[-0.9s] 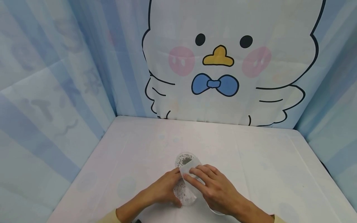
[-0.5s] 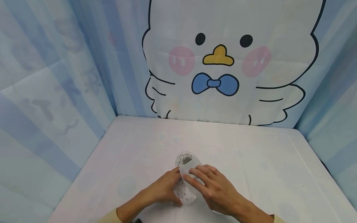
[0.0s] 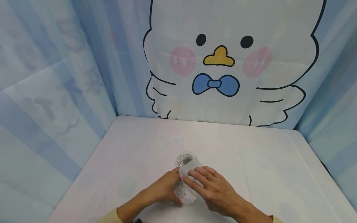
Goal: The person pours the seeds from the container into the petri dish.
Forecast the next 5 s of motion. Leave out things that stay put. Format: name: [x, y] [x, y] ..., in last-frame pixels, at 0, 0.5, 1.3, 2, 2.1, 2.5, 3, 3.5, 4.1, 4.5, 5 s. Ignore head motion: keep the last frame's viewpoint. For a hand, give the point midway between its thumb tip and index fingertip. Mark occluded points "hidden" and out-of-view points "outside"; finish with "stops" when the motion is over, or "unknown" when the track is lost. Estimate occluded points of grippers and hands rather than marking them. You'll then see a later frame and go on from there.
clear square plastic container: [192, 173] [191, 173] [191, 174] [191, 174] [191, 174] [192, 174] [193, 173] [196, 174] [215, 156] [216, 153] [218, 154]
right hand: [192, 182] [191, 181] [192, 183] [191, 184] [191, 184] [191, 184] [193, 182] [198, 179] [220, 153] [222, 151] [228, 159]

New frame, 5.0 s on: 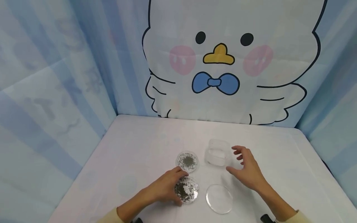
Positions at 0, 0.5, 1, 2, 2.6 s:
clear round petri dish lid: [219, 199] [220, 198] [221, 195] [222, 188] [217, 190]
right hand: [228, 158] [220, 197] [221, 192] [221, 180] [213, 186]

